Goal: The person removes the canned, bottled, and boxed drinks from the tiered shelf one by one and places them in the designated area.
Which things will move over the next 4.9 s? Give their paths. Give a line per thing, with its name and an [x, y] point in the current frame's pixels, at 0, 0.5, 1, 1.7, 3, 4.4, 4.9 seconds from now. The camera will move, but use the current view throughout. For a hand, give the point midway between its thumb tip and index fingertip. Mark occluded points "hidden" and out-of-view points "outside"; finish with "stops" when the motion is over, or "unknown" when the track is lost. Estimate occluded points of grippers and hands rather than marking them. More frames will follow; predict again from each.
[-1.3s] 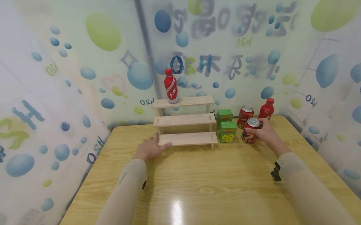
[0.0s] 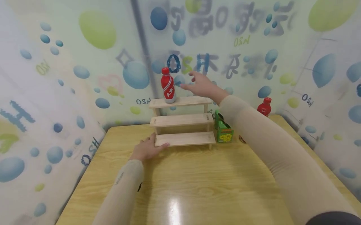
red and white drink bottle: [168, 86] [168, 86] [168, 86] [171, 87] [194, 86] [277, 117] [275, 127]
right hand: [183, 80] [163, 74] [162, 77] [165, 78] [189, 77] [275, 109] [274, 117]

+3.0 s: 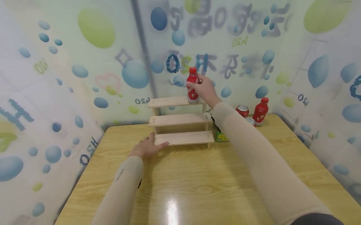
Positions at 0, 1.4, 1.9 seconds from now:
red and white drink bottle: [193, 86] [274, 117] [272, 126]
right hand: [188, 77] [272, 108] [272, 116]

